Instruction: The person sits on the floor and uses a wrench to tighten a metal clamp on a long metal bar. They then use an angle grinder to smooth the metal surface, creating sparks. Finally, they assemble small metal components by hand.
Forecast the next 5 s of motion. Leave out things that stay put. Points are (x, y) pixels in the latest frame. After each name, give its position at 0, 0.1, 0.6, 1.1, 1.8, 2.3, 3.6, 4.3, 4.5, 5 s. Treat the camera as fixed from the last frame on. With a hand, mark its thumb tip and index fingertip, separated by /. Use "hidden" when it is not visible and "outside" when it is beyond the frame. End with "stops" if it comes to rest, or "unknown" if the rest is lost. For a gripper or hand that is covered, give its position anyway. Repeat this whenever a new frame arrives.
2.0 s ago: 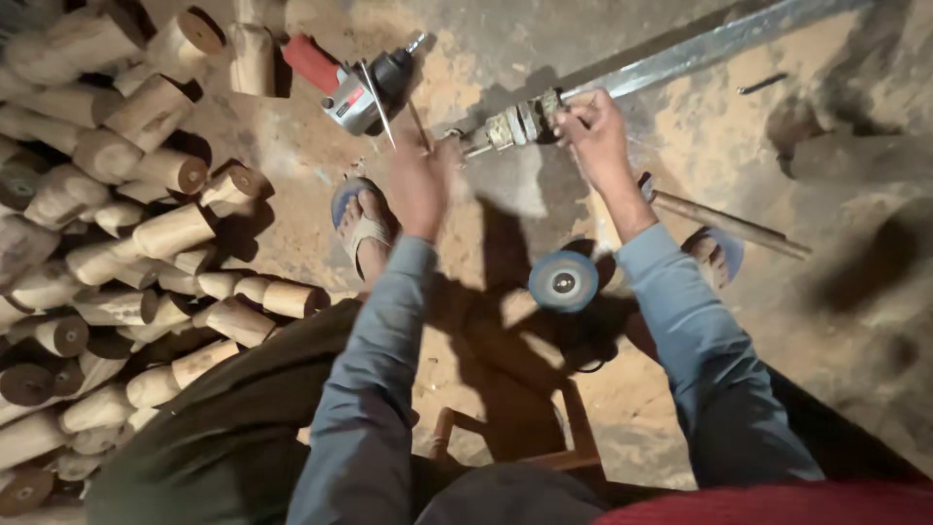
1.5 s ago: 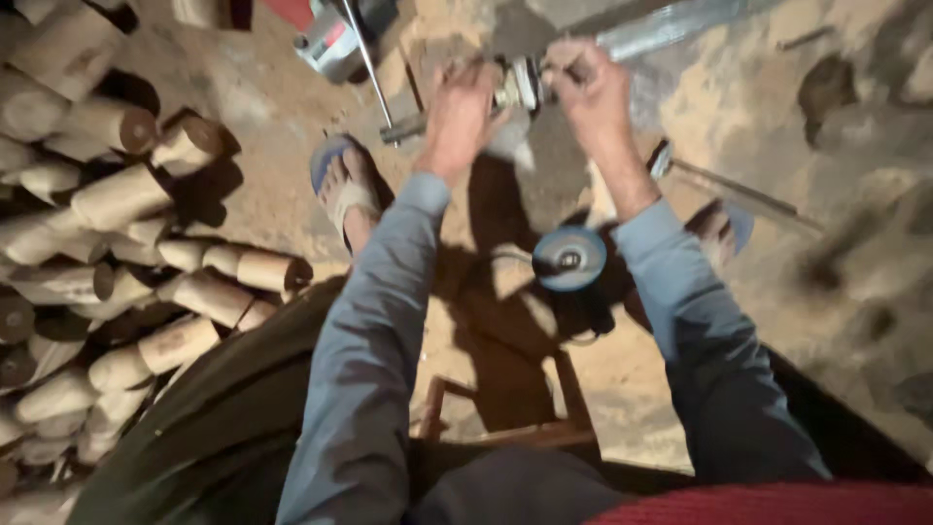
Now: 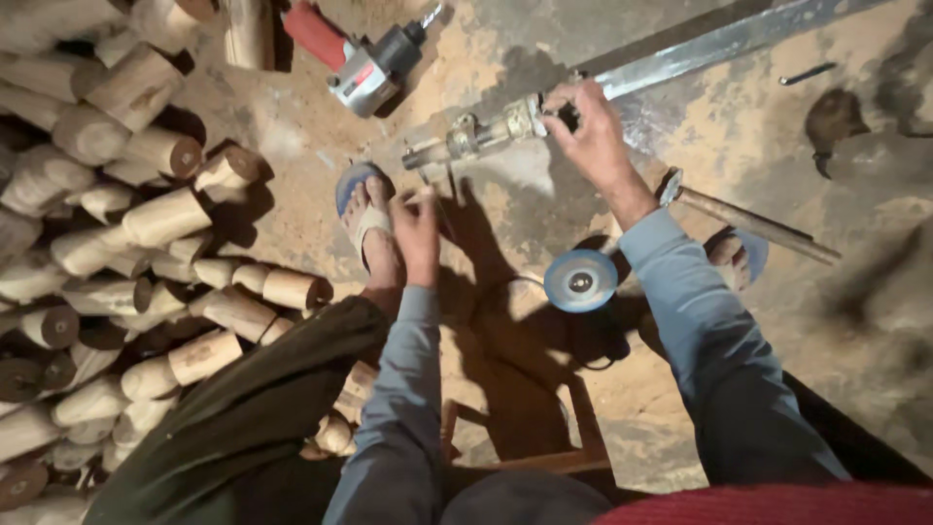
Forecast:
long steel bar clamp with screw handle: (644, 71) (640, 79) (640, 69) (657, 61) (664, 53) (670, 46) (673, 53) (665, 50) (661, 55) (660, 56)
small dark metal socket bit: (564, 114) (565, 119) (560, 114) (566, 113) (564, 102) hidden (554, 99) stops
left hand: (419, 180)/(407, 180) (411, 163)/(397, 159) (345, 50)/(367, 61) (431, 180)/(410, 185) (416, 134)/(420, 141) (367, 17)/(368, 32) (432, 141)/(405, 134) outside/(363, 18) stops
right hand: (543, 120)/(557, 104) (542, 119)/(555, 101) (539, 116)/(552, 100) (552, 134)/(554, 79) (543, 150)/(565, 68) (522, 139)/(536, 59) (522, 133)/(537, 62) (433, 116)/(460, 95) (430, 106)/(465, 107) (434, 133)/(470, 116)

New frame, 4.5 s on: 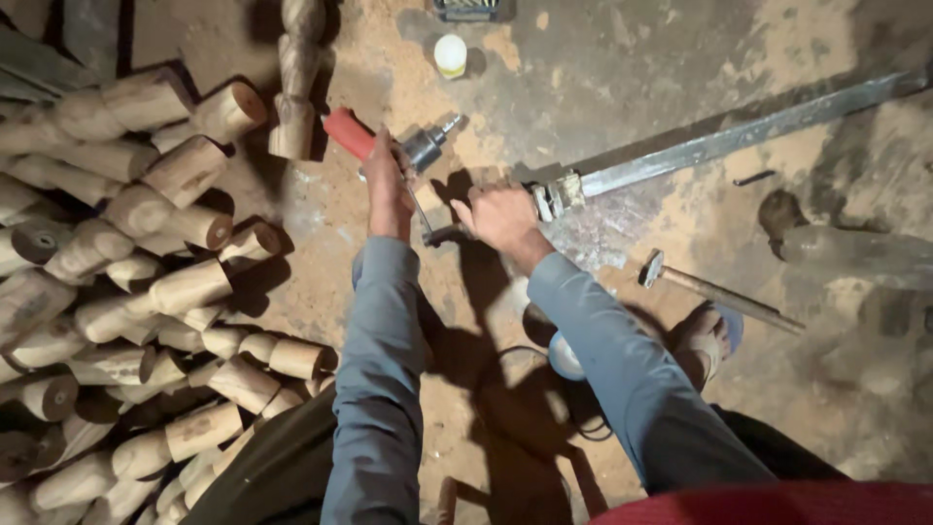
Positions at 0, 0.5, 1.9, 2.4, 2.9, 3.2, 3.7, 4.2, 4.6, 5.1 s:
long steel bar clamp with screw handle: (639, 169) (637, 169) (618, 161) stops
teal angle grinder with blue disc: (573, 370) (573, 370) (594, 370) (612, 358) (638, 332) (649, 274) (609, 257) (583, 254) (577, 251) (577, 248)
left hand: (380, 111)/(393, 137) (378, 112)/(391, 134) (481, 325)/(455, 323) (593, 408)/(580, 396) (648, 377)/(632, 321) (700, 344)/(648, 286) (689, 330)/(654, 288) (666, 323)/(646, 272) (666, 324)/(657, 309) (666, 322)/(655, 313)
right hand: (446, 202)/(475, 203) (446, 224)/(478, 210) (581, 383)/(609, 354) (569, 358)/(577, 345) (624, 302)/(664, 268) (657, 253)/(697, 230) (624, 252)/(677, 219) (591, 250)/(642, 212) (585, 251)/(629, 222) (589, 248)/(636, 218)

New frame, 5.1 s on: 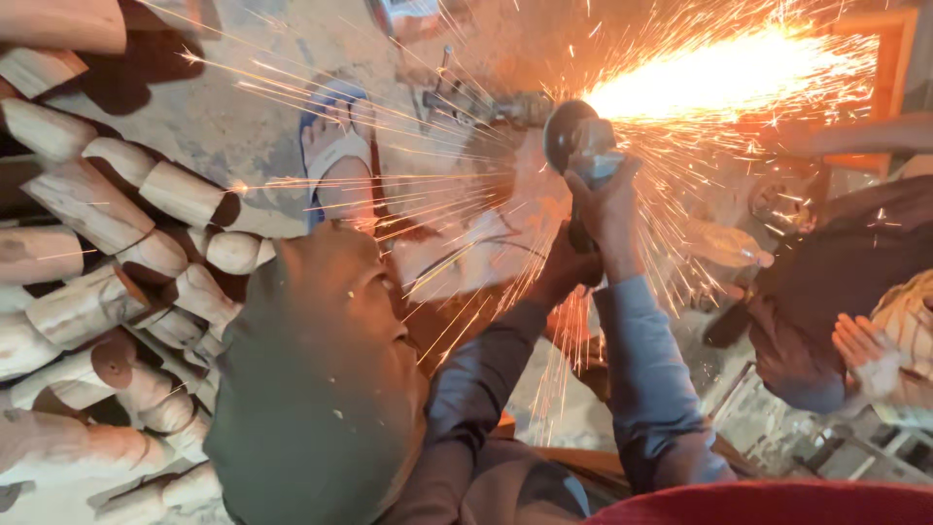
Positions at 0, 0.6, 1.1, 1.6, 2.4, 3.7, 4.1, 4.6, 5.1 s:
teal angle grinder with blue disc: (592, 166) (604, 172) (588, 164) (589, 167) (593, 169) (615, 187) (593, 166) (588, 164) (606, 186)
left hand: (608, 256)/(596, 248) (616, 259)/(602, 231) (611, 252)/(594, 241) (609, 255)/(591, 235) (614, 255)/(601, 218) (627, 271)/(609, 240) (617, 251)/(605, 225) (613, 253)/(600, 236) (621, 269)/(605, 250)
right hand: (569, 175)/(615, 162) (582, 182)/(633, 160) (567, 173)/(611, 155) (565, 174)/(612, 157) (569, 178)/(620, 156) (588, 195)/(639, 175) (569, 175)/(619, 161) (563, 171)/(607, 154) (585, 192)/(632, 174)

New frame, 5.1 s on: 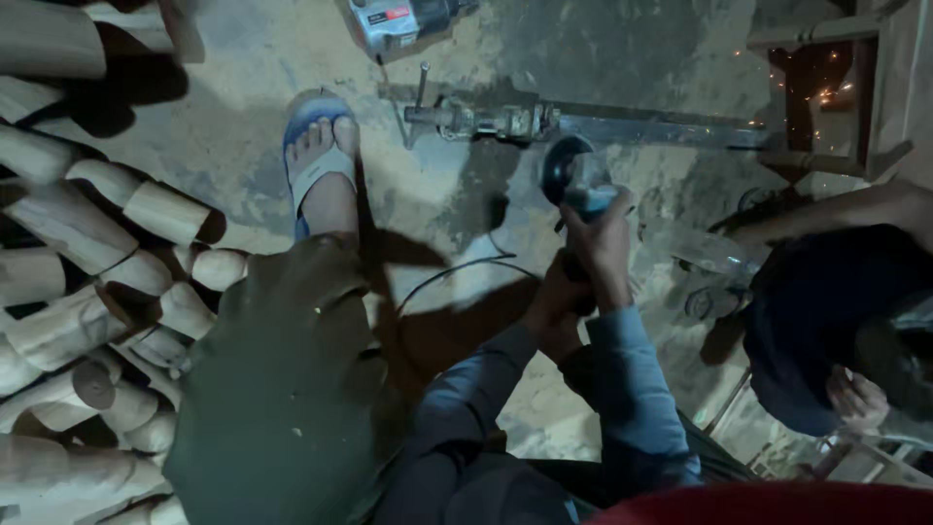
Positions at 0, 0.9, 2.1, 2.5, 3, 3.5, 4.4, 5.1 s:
teal angle grinder with blue disc: (586, 198) (571, 178) (572, 178) (572, 177) (597, 202) (575, 180) (596, 198) (574, 176)
left hand: (604, 280)/(589, 261) (592, 264)/(581, 243) (600, 265)/(589, 240) (596, 264)/(585, 253) (611, 286)/(595, 266) (595, 266)/(580, 241) (607, 286)/(594, 257) (598, 267)/(587, 248)
right hand: (565, 205)/(611, 186) (547, 189)/(592, 178) (548, 188)/(599, 166) (546, 188)/(594, 175) (573, 209)/(621, 194) (550, 189)/(599, 177) (573, 205)/(622, 188) (549, 188)/(594, 178)

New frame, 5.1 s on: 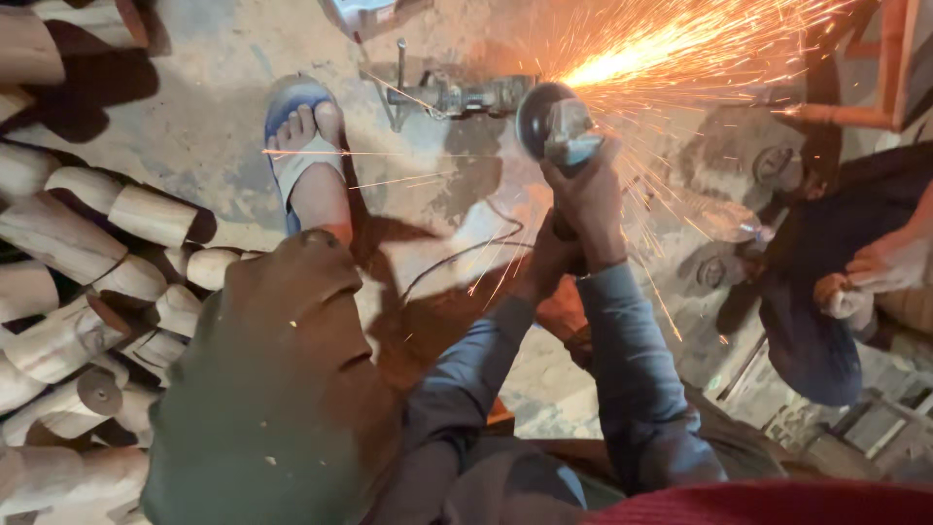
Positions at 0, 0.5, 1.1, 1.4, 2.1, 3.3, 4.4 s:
long steel bar clamp with screw handle: (557, 96) (557, 96) (557, 96) (557, 96) (533, 82) (550, 73) (528, 78)
teal angle grinder with blue disc: (570, 149) (569, 153) (569, 237) (517, 233) (506, 256) (511, 263) (511, 263)
left hand: (599, 242)/(587, 222) (599, 243)/(588, 224) (540, 293)/(523, 256) (403, 183)/(402, 166) (337, 37)/(349, 50) (345, 25)/(353, 21) (297, 33)/(324, 46)
right hand: (545, 162)/(591, 148) (547, 172)/(593, 146) (533, 236)/(541, 224) (494, 231)/(479, 228) (474, 280)/(489, 254) (652, 254)/(652, 260) unknown

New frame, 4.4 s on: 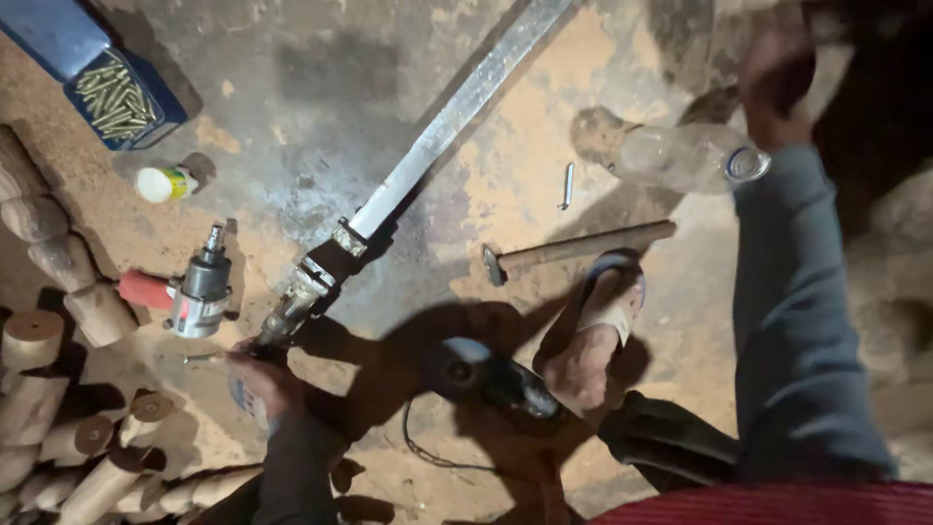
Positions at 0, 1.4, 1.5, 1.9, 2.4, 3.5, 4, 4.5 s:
long steel bar clamp with screw handle: (391, 190) (407, 175) (409, 176) (409, 175) hidden (391, 185) stops
left hand: (214, 347)/(244, 327) (282, 313)/(306, 308) (281, 314)/(306, 308) (278, 317)/(297, 305) unknown

